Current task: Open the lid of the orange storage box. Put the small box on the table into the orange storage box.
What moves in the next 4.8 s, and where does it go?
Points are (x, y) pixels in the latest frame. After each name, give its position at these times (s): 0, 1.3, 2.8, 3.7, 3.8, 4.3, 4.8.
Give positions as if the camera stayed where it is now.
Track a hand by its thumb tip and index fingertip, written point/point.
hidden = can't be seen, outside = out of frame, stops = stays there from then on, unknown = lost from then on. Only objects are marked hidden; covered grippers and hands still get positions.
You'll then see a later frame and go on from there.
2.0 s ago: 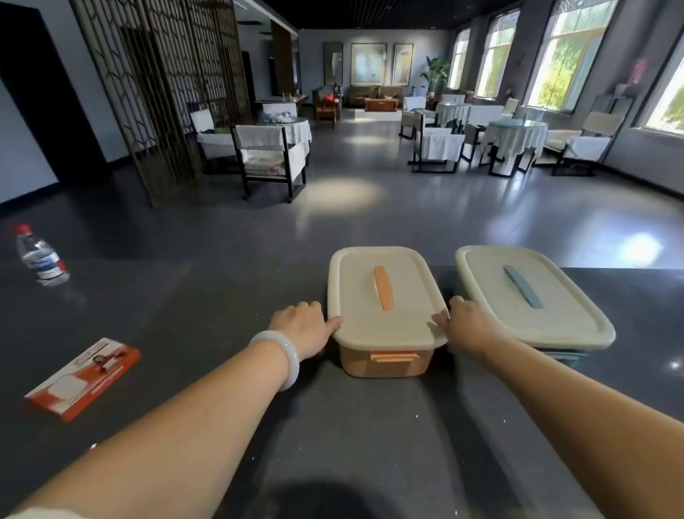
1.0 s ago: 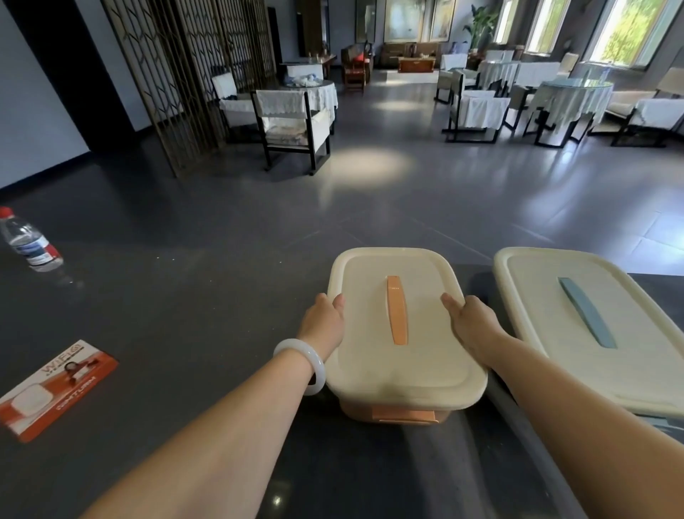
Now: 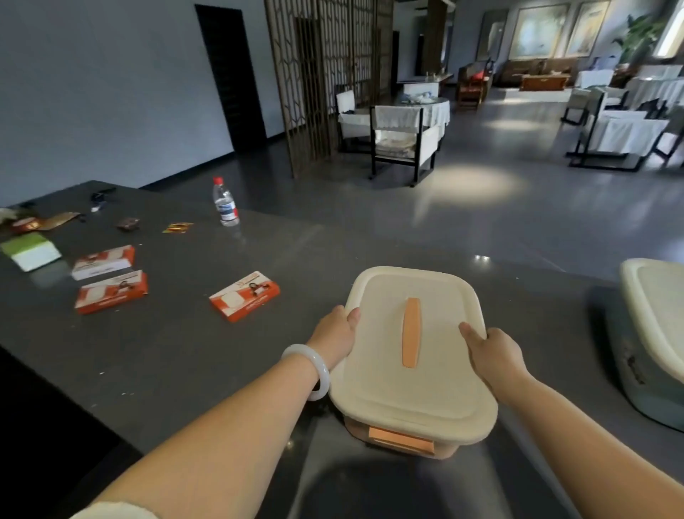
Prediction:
orange storage box: (400, 442) (240, 474) (269, 385) stops
cream lid with orange handle: (411, 342) (270, 371) (467, 470) outside outside outside outside
left hand: (355, 306)/(349, 324) (240, 324)/(239, 341) (404, 406)/(389, 356) (406, 490)/(394, 439) (408, 494)/(396, 441) (368, 433)/(362, 400) (134, 398)/(130, 369)
right hand: (466, 323)/(476, 351) (337, 355)/(356, 378) (543, 491)/(590, 467) outside outside (414, 424)/(434, 374) (197, 387)/(207, 340)

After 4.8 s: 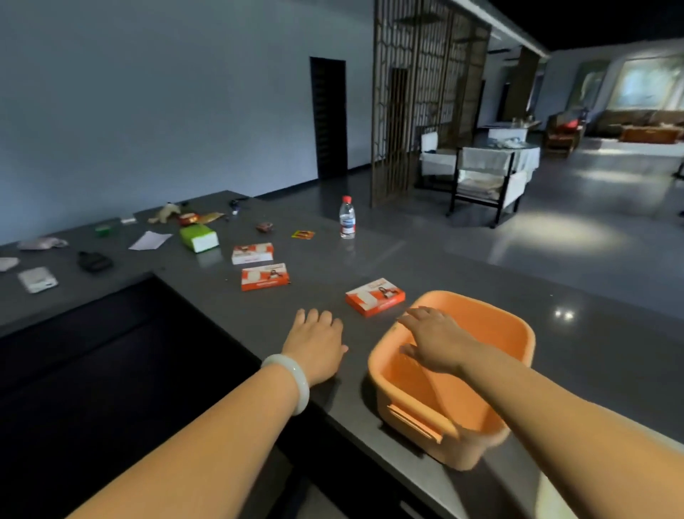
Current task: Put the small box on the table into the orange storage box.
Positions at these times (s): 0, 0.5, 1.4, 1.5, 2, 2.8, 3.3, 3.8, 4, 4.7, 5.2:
small orange and white WiFi box: (375, 296) (375, 296) (361, 295) (353, 292) (316, 286) (293, 284) (311, 272) (402, 268) (468, 290) (535, 320) (513, 306)
small orange and white WiFi box: (265, 276) (265, 276) (265, 276) (265, 276) (265, 276) (263, 278) (283, 265) (357, 252) (399, 268) (463, 334) (460, 360)
left hand: (345, 344)/(334, 324) (260, 308)/(255, 293) (312, 307)/(308, 287) (314, 306)/(310, 286) (284, 289)/(281, 272) (258, 288)/(249, 264) (274, 275)/(270, 251) (345, 265)/(344, 232) (387, 286)/(385, 247) (441, 351)/(454, 303) (443, 375)/(462, 332)
right hand: (397, 344)/(396, 312) (312, 308)/(319, 285) (367, 308)/(350, 279) (354, 305)/(347, 277) (302, 296)/(323, 277) (279, 294)/(301, 270) (297, 282)/(320, 254) (382, 276)/(411, 245) (446, 297)/(480, 267) (506, 323)/(556, 301) (495, 314)/(532, 286)

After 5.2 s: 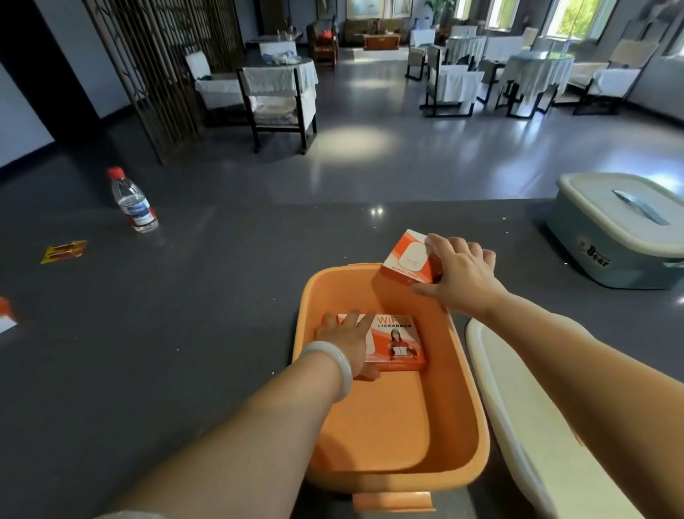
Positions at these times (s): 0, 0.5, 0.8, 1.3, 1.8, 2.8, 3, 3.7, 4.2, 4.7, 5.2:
small orange and white WiFi box: (417, 260) (414, 265) (414, 264) (415, 264) (403, 266) (367, 332) (366, 331) (366, 332) (359, 328) stops
small orange and white WiFi box: (385, 342) (381, 342) (381, 341) (352, 364) stops
left hand: (377, 372)/(372, 308) (370, 376)/(353, 311) (366, 370)/(354, 310) (367, 357)/(361, 284) (315, 298)/(303, 281) (305, 292)/(298, 285) stops
right hand: (409, 280)/(429, 231) (409, 280)/(427, 236) (409, 280)/(426, 238) (409, 281)/(428, 239) (397, 285)/(414, 239) (369, 368)/(365, 300) (373, 367)/(368, 295) (371, 367)/(364, 296) (356, 360)/(357, 310) (358, 363)/(359, 308) (350, 344)/(360, 304)

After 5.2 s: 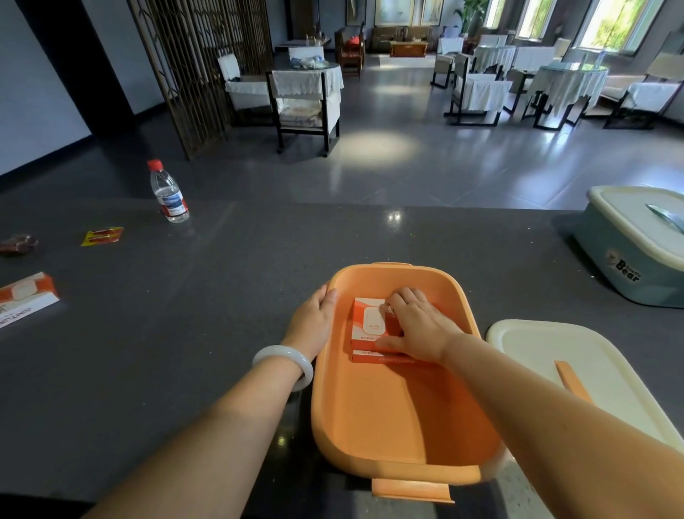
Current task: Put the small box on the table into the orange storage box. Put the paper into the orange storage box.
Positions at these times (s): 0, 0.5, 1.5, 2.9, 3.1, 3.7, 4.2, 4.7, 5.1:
small orange and white WiFi box: (382, 324) (364, 336) stops
small orange and white WiFi box: (26, 299) (26, 299) (26, 299) (2, 309) (18, 312) outside outside outside outside
left hand: (334, 286)/(324, 279) (327, 286)/(327, 290) outside outside outside outside outside outside outside
right hand: (373, 339)/(383, 302) (375, 337)/(380, 297) outside/(44, 374) outside outside outside outside outside outside

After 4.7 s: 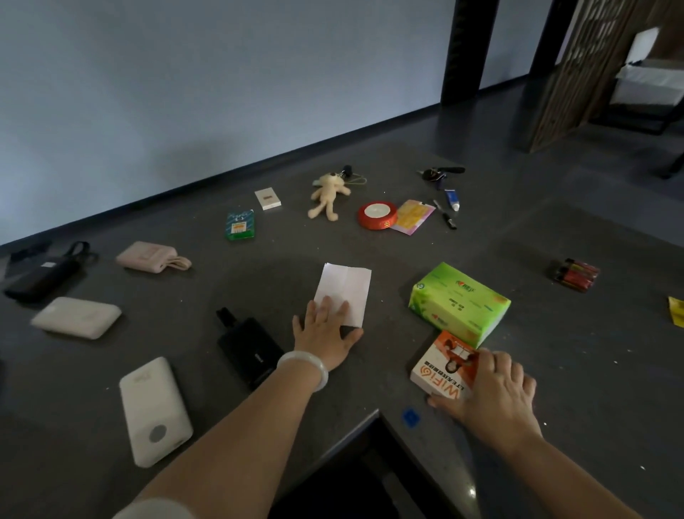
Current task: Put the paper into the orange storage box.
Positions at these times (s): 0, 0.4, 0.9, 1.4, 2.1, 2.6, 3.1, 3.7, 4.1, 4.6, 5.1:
small orange and white WiFi box: (452, 368) (449, 370) (447, 372) (619, 502) hidden hidden hidden hidden hidden hidden hidden
white folded paper: (343, 293) (348, 304) (358, 320) (416, 361) outside hidden hidden hidden hidden hidden hidden
left hand: (359, 328)/(345, 300) (349, 322)/(307, 290) (336, 324)/(328, 311) (388, 353)/(387, 345) outside unknown
right hand: (425, 395)/(478, 346) (425, 395)/(477, 346) (424, 395)/(476, 345) (533, 487)/(587, 408) unknown

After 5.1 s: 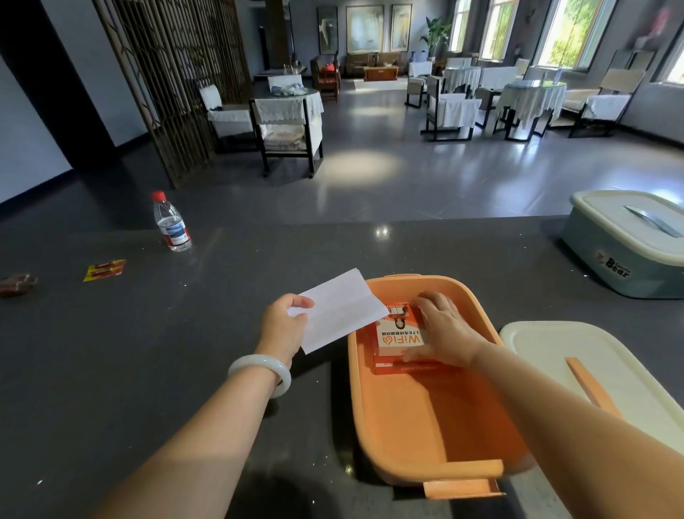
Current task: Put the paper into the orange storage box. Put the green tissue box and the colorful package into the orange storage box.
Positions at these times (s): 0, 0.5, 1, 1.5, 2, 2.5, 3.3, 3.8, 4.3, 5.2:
orange storage box: (430, 383) (430, 383) (430, 383) (441, 383) (415, 383) (314, 398) (59, 410) (36, 402) stops
small orange and white WiFi box: (405, 332) (424, 347) (424, 347) (424, 347) (424, 347) (424, 347) (424, 347) (424, 347) (424, 347) hidden
white folded paper: (338, 309) (398, 303) (424, 316) outside stops
left hand: (294, 315)/(311, 303) (354, 297)/(371, 292) (384, 300)/(397, 299) (371, 302)/(362, 282) (349, 326)/(334, 288) (260, 338)/(246, 298) (83, 343)/(81, 303) (82, 334)/(78, 303) (80, 328)/(77, 303) outside
right hand: (397, 356)/(413, 295) (460, 302)/(467, 287) (450, 321)/(463, 299) (451, 322)/(464, 298) (431, 321)/(445, 301) (349, 327)/(365, 308) (177, 333)/(206, 316) (170, 313)/(190, 286) (149, 346)/(162, 325) outside

